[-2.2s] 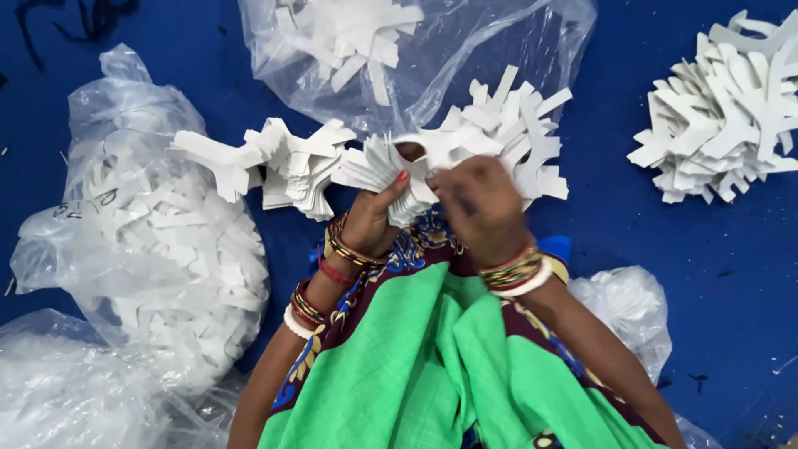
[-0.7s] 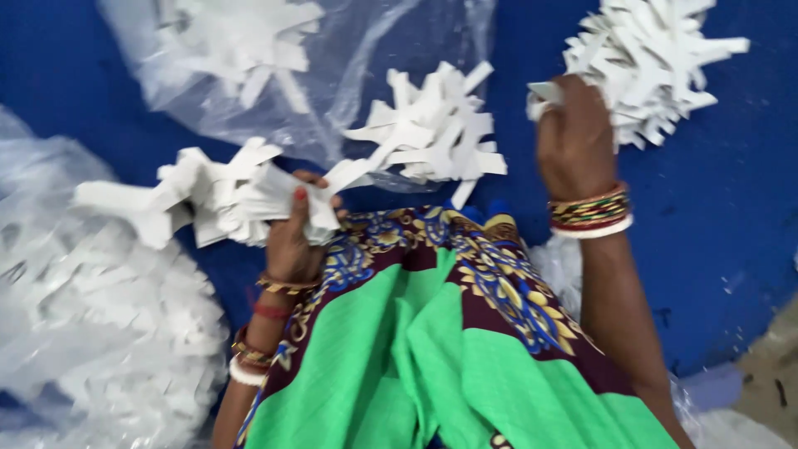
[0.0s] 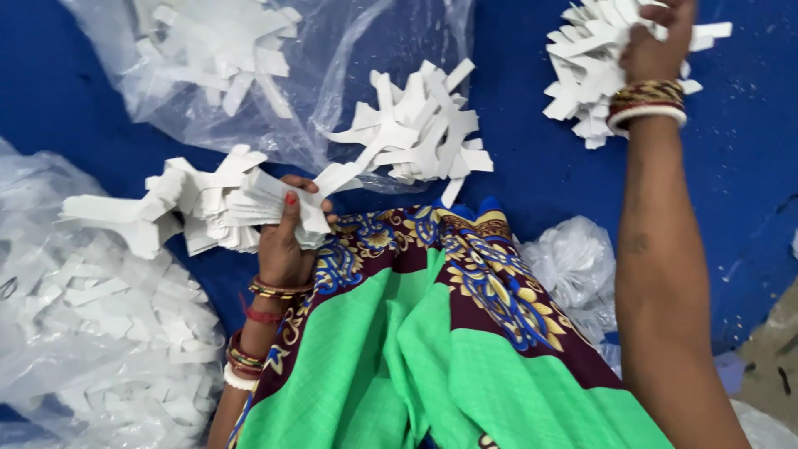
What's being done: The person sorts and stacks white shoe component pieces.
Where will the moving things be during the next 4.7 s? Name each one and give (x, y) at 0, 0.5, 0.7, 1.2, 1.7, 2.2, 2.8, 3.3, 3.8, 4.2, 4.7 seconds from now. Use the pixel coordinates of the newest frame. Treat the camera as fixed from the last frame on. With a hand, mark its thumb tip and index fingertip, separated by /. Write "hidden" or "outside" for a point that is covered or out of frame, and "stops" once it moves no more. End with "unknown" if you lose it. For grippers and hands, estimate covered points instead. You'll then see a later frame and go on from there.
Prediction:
stack of white Y-shaped shoe pieces: (289, 205) (273, 201) (268, 196) (271, 188) (275, 172) (271, 175) (252, 173) (248, 174) (259, 182) stops
white Y-shaped shoe piece: hidden (384, 123) (385, 118) (380, 104) (314, 159) (302, 170) hidden hidden hidden hidden hidden
white Y-shaped shoe piece: hidden hidden hidden hidden (447, 116) (469, 121) (282, 168) hidden hidden hidden hidden
white Y-shaped shoe piece: hidden hidden hidden hidden hidden hidden hidden (409, 98) (449, 106) (629, 30) hidden
left hand: (291, 193)/(303, 184) (280, 189)/(294, 177) (274, 188)/(289, 174) (277, 177)/(293, 157) (284, 161)/(295, 136) (279, 167)/(285, 148) (267, 164)/(271, 138) (257, 164)/(257, 137) (269, 175)/(267, 149) (268, 170)/(266, 146) (273, 173)/(273, 147)
right hand: (633, 33)/outside (420, 111)/(416, 104) (389, 132)/(396, 110) (387, 119)/(395, 114) (347, 153)/(361, 149) (464, 121)/(482, 109) (329, 176)/(313, 159) (388, 130)/(392, 122) (470, 122)/(471, 101) (573, 90)/(593, 73) (422, 158)/(425, 136)

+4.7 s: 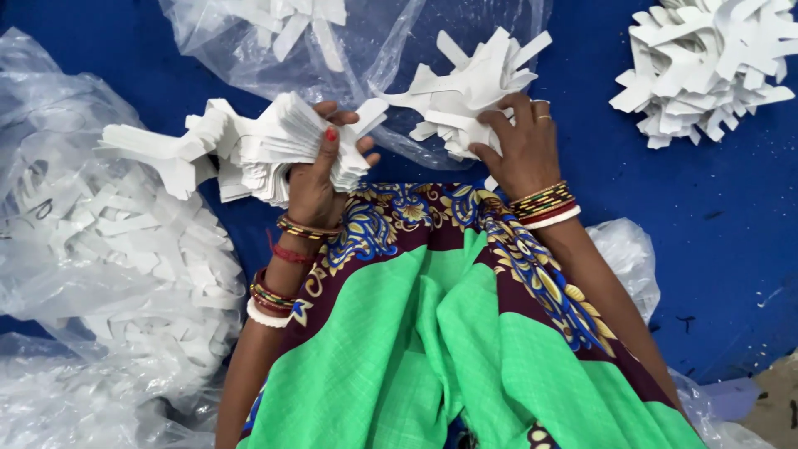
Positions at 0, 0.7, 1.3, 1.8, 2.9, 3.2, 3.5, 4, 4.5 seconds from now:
stack of white Y-shaped shoe pieces: (314, 138) (356, 142) (339, 144) (334, 144) (339, 156) (331, 149) (321, 151) (329, 152) (331, 153)
white Y-shaped shoe piece: (478, 128) (394, 138) (368, 148) hidden hidden hidden hidden hidden hidden
white Y-shaped shoe piece: hidden hidden (508, 88) (491, 98) (752, 63) (743, 47) hidden hidden hidden
left hand: (330, 132)/(332, 105) (369, 136)/(375, 107) (350, 141)/(358, 114) (345, 139)/(355, 117) (357, 153)/(363, 130) (349, 148)/(352, 123) (342, 150)/(343, 128) (348, 151)/(350, 128) (351, 153)/(352, 130)
right hand: (478, 145)/(487, 122) (422, 138)/(442, 110) (485, 116)/(492, 104) (496, 126)/(487, 111) (765, 50)/(784, 39) (606, 66)/(622, 43) (631, 64)/(636, 50) (723, 68)/(738, 44) (707, 57)/(725, 25)

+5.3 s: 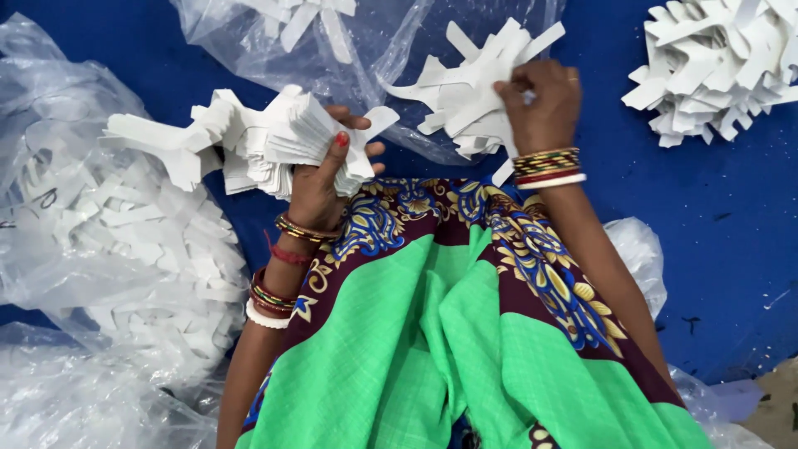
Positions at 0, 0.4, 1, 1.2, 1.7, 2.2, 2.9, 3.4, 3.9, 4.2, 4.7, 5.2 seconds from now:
stack of white Y-shaped shoe pieces: (324, 138) (339, 143) (319, 145) (325, 140) (326, 143) (328, 144) (331, 147) (332, 146) (344, 149) (342, 151) (311, 144) (319, 145)
white Y-shaped shoe piece: (505, 85) (509, 109) (756, 47) (755, 43) (755, 43) (755, 43) hidden hidden hidden hidden hidden hidden
white Y-shaped shoe piece: hidden hidden hidden (487, 73) (479, 64) (496, 64) (771, 45) hidden hidden hidden hidden hidden
white Y-shaped shoe piece: hidden hidden hidden hidden hidden hidden (490, 53) (488, 57) (424, 108) (376, 135) (341, 138) (346, 138)
white Y-shaped shoe piece: hidden hidden hidden hidden hidden hidden hidden hidden hidden hidden (496, 66) (526, 35)
left hand: (342, 136)/(344, 110) (355, 138)/(363, 113) (338, 139)/(342, 112) (339, 136)/(343, 109) (341, 136)/(346, 110) (346, 141)/(350, 114) (347, 142)/(349, 118) (348, 142)/(352, 118) (361, 139)/(364, 107) (358, 144)/(363, 105) (326, 138)/(324, 108) (331, 139)/(331, 109)
right hand: (497, 88)/(516, 81) (524, 104)/(530, 87) (743, 69)/(779, 52) (699, 102)/(736, 92) (477, 86)/(498, 73) (514, 78)/(519, 61) (764, 61)/(786, 34) (465, 65)/(497, 38) (454, 127)/(454, 97) (390, 156)/(386, 129) (484, 106)/(484, 71) (515, 83)/(516, 77)

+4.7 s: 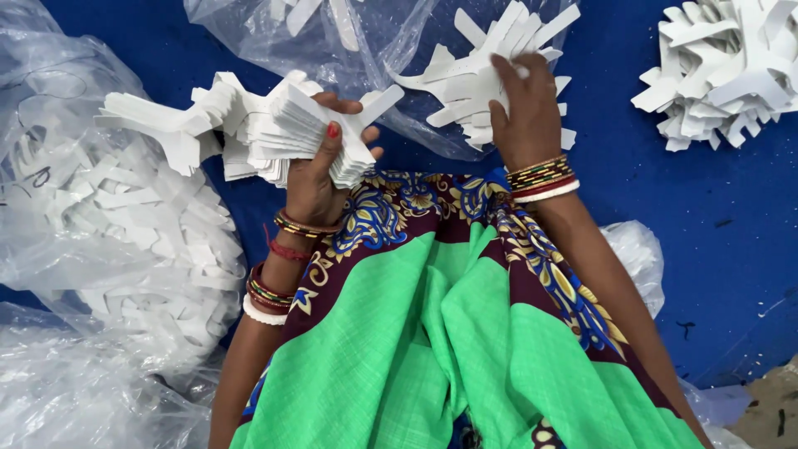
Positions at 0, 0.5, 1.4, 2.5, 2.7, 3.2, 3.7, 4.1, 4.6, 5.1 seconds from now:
stack of white Y-shaped shoe pieces: (319, 132) (327, 134) (354, 138) (347, 143) (344, 146) (340, 156) (342, 146) (337, 144) (336, 143) (357, 143)
white Y-shaped shoe piece: (509, 62) (543, 32) (386, 131) (377, 145) (374, 146) hidden hidden hidden hidden hidden
white Y-shaped shoe piece: (539, 126) (539, 126) (539, 126) (533, 118) (546, 114) (765, 72) (761, 57) (761, 57) (761, 57) hidden
white Y-shaped shoe piece: hidden hidden hidden hidden hidden hidden hidden (487, 65) (482, 18) (450, 124)
left hand: (334, 127)/(333, 97) (340, 128)/(340, 98) (369, 135)/(373, 93) (364, 134)/(365, 118) (361, 140)/(357, 128) (351, 137)/(354, 131) (349, 139)/(362, 118) (341, 134)/(350, 131) (344, 132)/(353, 132) (371, 134)/(386, 102)
right hand: (494, 103)/(496, 67) (528, 80)/(530, 74) (405, 165)/(399, 153) (526, 142)/(536, 101) (543, 137)/(549, 99) (762, 102)/(791, 95) (587, 100)/(598, 88) (460, 105)/(499, 102) (472, 59)/(506, 47) (482, 113)/(478, 94)

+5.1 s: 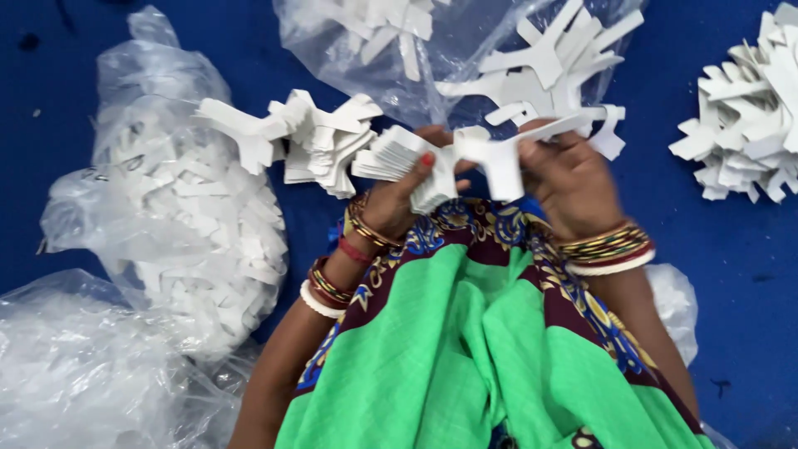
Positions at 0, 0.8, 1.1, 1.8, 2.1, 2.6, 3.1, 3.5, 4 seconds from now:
stack of white Y-shaped shoe pieces: (411, 163) (432, 174) (415, 170) (410, 170) (407, 171) (406, 167) (400, 169) (395, 161) (405, 165)
white Y-shaped shoe piece: (499, 152) (467, 160) (446, 166) (438, 169) hidden hidden hidden hidden hidden
white Y-shaped shoe piece: (607, 137) (607, 137) (607, 137) (591, 176) (638, 157) outside hidden hidden hidden
white Y-shaped shoe piece: (541, 56) (541, 56) (541, 56) (541, 56) (541, 56) (541, 56) (542, 71) (783, 101) outside
left hand: (425, 156)/(441, 129) (451, 172)/(469, 143) (431, 163)/(445, 150) (426, 167)/(428, 151) (424, 168)/(424, 151) (418, 160)/(421, 142) (411, 161)/(413, 144) (408, 155)/(410, 136) (419, 159)/(419, 139)
right hand: (530, 144)/(527, 128) (480, 153)/(486, 141) (497, 157)/(513, 139) (586, 170)/(589, 146) (643, 157)/(676, 117) (784, 165)/outside (531, 85)/(552, 72) (752, 129)/(781, 131) (513, 116)/(549, 105)

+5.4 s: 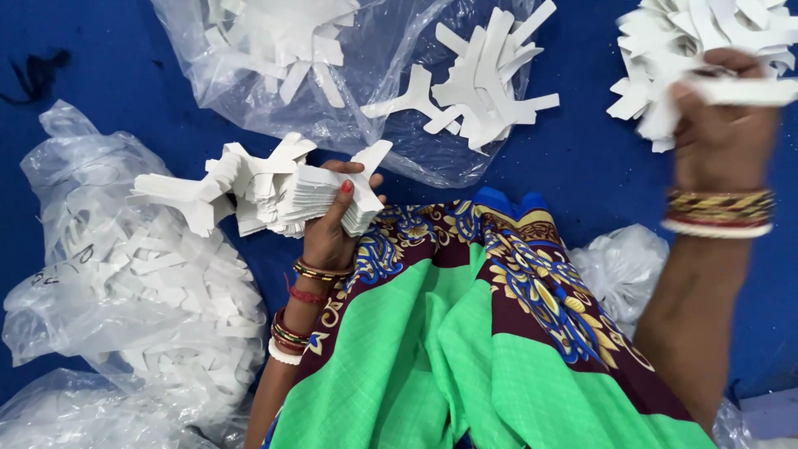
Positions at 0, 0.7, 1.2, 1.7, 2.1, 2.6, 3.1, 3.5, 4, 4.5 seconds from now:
stack of white Y-shaped shoe pieces: (337, 195) (337, 192) (336, 191) (335, 192) (335, 196) (344, 193) (369, 204) (356, 203) (336, 193) (344, 184)
white Y-shaped shoe piece: (692, 87) (717, 61) (717, 61) (717, 61) (717, 61) hidden hidden hidden hidden hidden
white Y-shaped shoe piece: hidden hidden hidden hidden (505, 95) (546, 151) (395, 187) (380, 187) (363, 188) hidden
white Y-shaped shoe piece: hidden hidden hidden hidden hidden hidden hidden (479, 123) (499, 119) (371, 171)
left hand: (347, 184)/(347, 166) (348, 182)/(346, 164) (345, 182)/(343, 163) (345, 181)/(344, 165) (347, 186)/(346, 168) (360, 189)/(366, 161) (384, 204)/(403, 184) (379, 212)/(391, 191) (353, 190)/(357, 173) (362, 179)/(368, 145)
right hand: (671, 93)/(705, 67) (466, 112)/(482, 98) (498, 86)/(512, 79) (506, 88)/(517, 85) (493, 107)/(502, 91) (554, 151)/(543, 131) (401, 194)/(397, 192) (394, 183)/(373, 153) (494, 132)/(512, 117) (387, 193)/(381, 169)

